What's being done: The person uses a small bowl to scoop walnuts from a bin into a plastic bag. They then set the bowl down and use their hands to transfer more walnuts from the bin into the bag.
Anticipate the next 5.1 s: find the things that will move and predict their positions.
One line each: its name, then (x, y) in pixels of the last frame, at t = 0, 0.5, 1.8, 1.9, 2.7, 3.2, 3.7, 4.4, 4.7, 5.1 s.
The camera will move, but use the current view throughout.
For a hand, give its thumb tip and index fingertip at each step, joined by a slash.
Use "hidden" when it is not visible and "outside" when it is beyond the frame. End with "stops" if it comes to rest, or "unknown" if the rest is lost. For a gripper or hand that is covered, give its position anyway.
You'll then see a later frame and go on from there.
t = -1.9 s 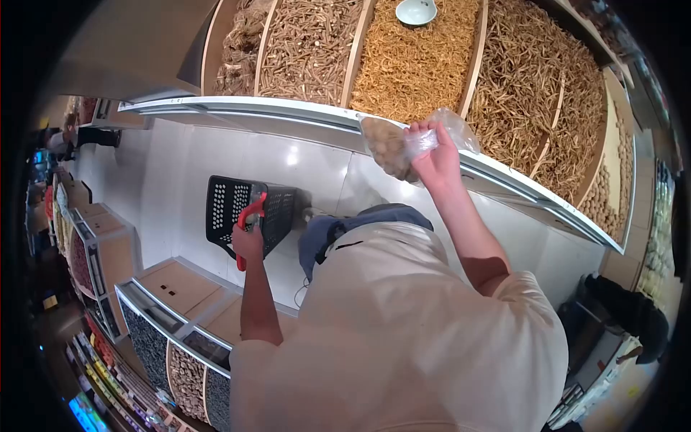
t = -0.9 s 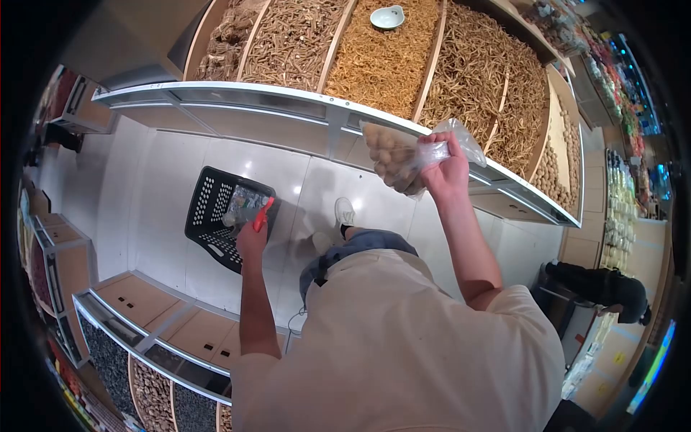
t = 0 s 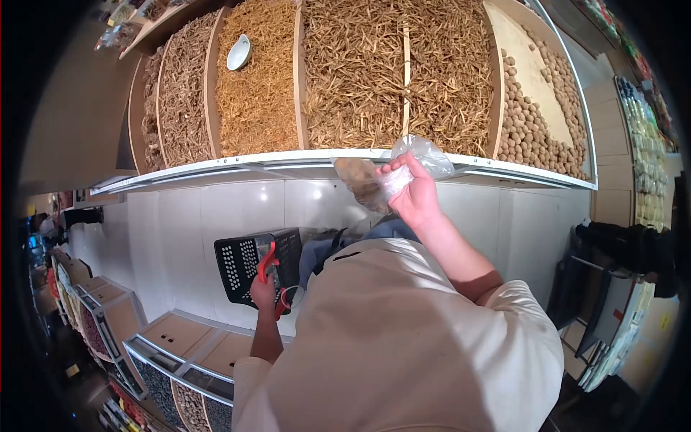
small white bowl: (239, 53) (239, 53) (239, 53) (239, 53) (238, 57) (256, 38) (260, 58) (271, 117) (270, 129) (261, 124)
clear plastic bag of walnuts: (366, 181) (335, 150) (258, 169) (255, 168) (244, 162) (244, 147) (235, 158) (247, 188) (247, 192) (247, 200)
left hand: (271, 275)/(266, 276) (290, 273)/(283, 272) (229, 166)/(245, 150) (223, 167)/(239, 153) (218, 169)/(229, 156) (218, 152)/(230, 140) (211, 169)/(221, 152) (222, 197)/(233, 183) (221, 201)/(229, 185) (221, 210)/(231, 194)
right hand: (412, 151)/(404, 163) (385, 110)/(379, 120) (244, 89)/(252, 94) (251, 79)/(261, 76) (244, 43)/(252, 36) (267, 29)/(273, 27) (270, 57)/(276, 53) (280, 108)/(285, 101) (276, 118)/(282, 115) (270, 117)/(270, 119)

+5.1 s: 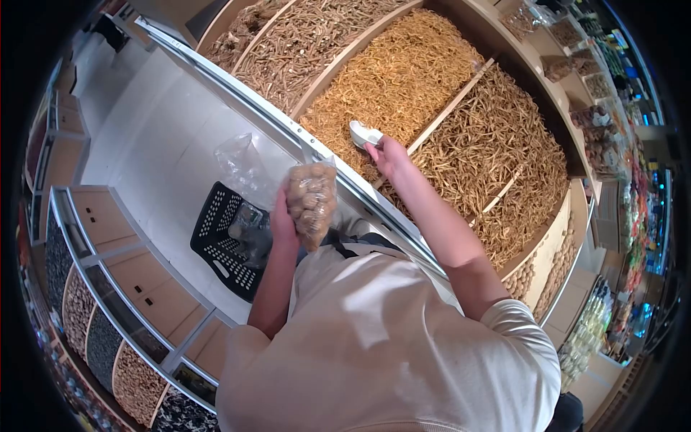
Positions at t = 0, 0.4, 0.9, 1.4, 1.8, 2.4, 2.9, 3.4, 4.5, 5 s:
small white bowl: (364, 135) (367, 134) (368, 128) (377, 127) (380, 127) (385, 129) (382, 113) (408, 99) (381, 98) (397, 92)
clear plastic bag of walnuts: (311, 201) (310, 191) (309, 179) (309, 181) (320, 187) (330, 171) (315, 133) (319, 103) (325, 92) (322, 105)
left hand: (279, 188)/(296, 179) (281, 177)/(298, 167) (281, 169)/(295, 156) (279, 170)/(297, 160) (289, 177)/(304, 166) (302, 158)/(317, 149) (289, 119)/(308, 117) (299, 86)/(317, 85) (306, 72)/(323, 75) (301, 87)/(318, 84)
right hand: (378, 139)/(373, 137) (376, 147)/(383, 143) (381, 136)/(377, 133) (382, 141)/(386, 139) (381, 137)/(379, 135) (387, 140)/(385, 139) (387, 133)/(389, 133) (423, 136)/(426, 135) (394, 131)/(398, 132) (406, 124)/(411, 124)

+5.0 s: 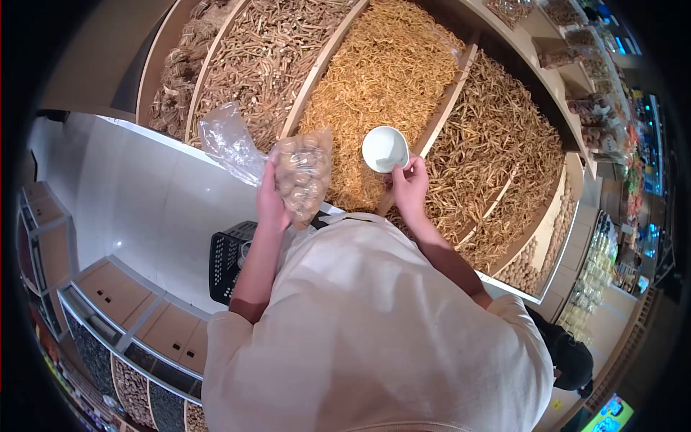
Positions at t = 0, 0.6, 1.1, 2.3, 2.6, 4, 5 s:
small white bowl: (384, 149) (374, 163) (371, 160) (464, 245) (456, 241) (480, 262) (521, 304)
clear plastic bag of walnuts: (301, 175) (298, 178) (295, 180) (399, 209) (413, 222) (459, 255) (510, 293)
right hand: (396, 164)/(401, 164) (393, 175)/(396, 168) (387, 169)/(391, 158) (469, 256)/(474, 261) (461, 250)/(463, 252) (482, 274)/(481, 275) (518, 313)/(523, 309)

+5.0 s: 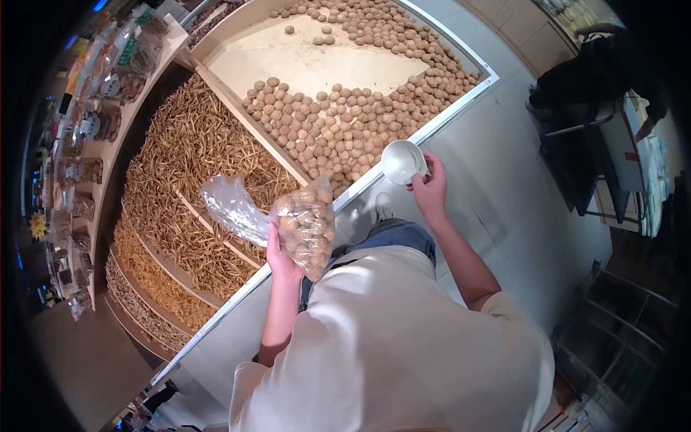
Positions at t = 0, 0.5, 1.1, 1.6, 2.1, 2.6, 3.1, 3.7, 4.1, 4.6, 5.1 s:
small white bowl: (403, 162) (395, 81) (360, 90) (362, 107) (358, 113) (339, 106) (340, 108) (376, 102) (371, 100) (347, 129) (343, 157)
clear plastic bag of walnuts: (302, 227) (313, 226) (296, 218) (283, 211) (309, 173) (310, 164) (316, 164) (316, 159) (316, 162) (301, 177) (286, 198)
small bunch of walnuts: hidden hidden hidden (353, 111) (353, 108) (333, 98) (336, 95) (375, 95) (371, 98) (345, 128) (343, 152)
right hand: (417, 175)/(423, 155) (412, 83)/(410, 65) (372, 89)/(362, 76) (375, 99)/(371, 87) (376, 100)/(367, 91) (359, 83)/(345, 75) (360, 81)/(348, 73) (390, 88)/(381, 79) (389, 89)/(374, 77) (357, 106)/(347, 99) (350, 135)/(338, 132)

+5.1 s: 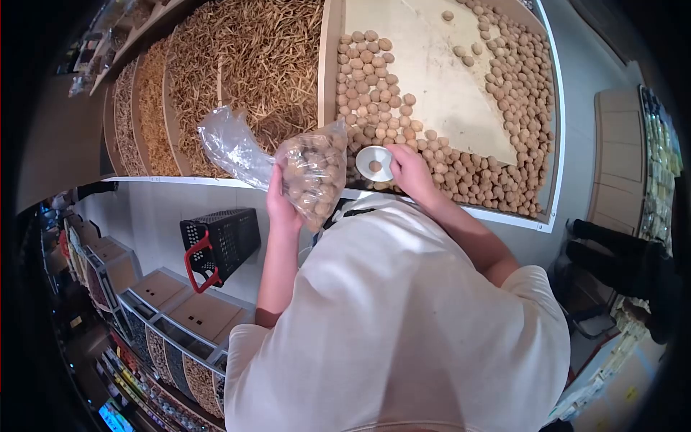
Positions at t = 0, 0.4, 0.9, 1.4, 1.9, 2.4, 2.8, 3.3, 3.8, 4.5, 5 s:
small white bowl: (375, 163) (393, 140) (325, 133) (297, 172) stops
clear plastic bag of walnuts: (290, 170) (271, 175) (248, 181) (242, 198) (252, 189) (387, 159) (390, 166) (380, 171) (378, 175) stops
right hand: (395, 160)/(388, 147) (418, 144)/(410, 137) (345, 115)/(337, 106) (300, 158)/(297, 156) (310, 155)/(300, 138) (446, 126)/(408, 129) (416, 151)/(404, 150) (400, 157)/(393, 159) (397, 165)/(387, 169) (404, 171)/(387, 169) (402, 164)/(384, 165)

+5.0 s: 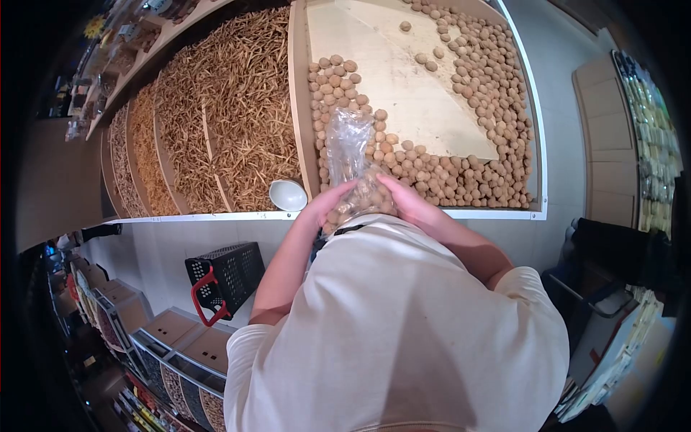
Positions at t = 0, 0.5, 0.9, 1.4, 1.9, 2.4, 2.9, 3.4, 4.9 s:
clear plastic bag of walnuts: (360, 192) (353, 191) (351, 187) (350, 183) (348, 184) (358, 187) stops
left hand: (356, 181)/(365, 187) (357, 174)/(361, 185) (361, 177)/(364, 184) (360, 167)/(364, 180) (357, 170)/(365, 182) (358, 181)/(365, 187) (360, 183)/(365, 180) (349, 188)/(353, 180) (352, 189)/(355, 184)
right hand: (380, 177)/(364, 180) (363, 185)/(362, 175) (364, 192)/(365, 174) (360, 191)/(369, 178) (354, 195)/(365, 180) (371, 162)/(373, 177) (364, 158)/(350, 173) (359, 161)/(349, 163) (371, 161)/(359, 162)

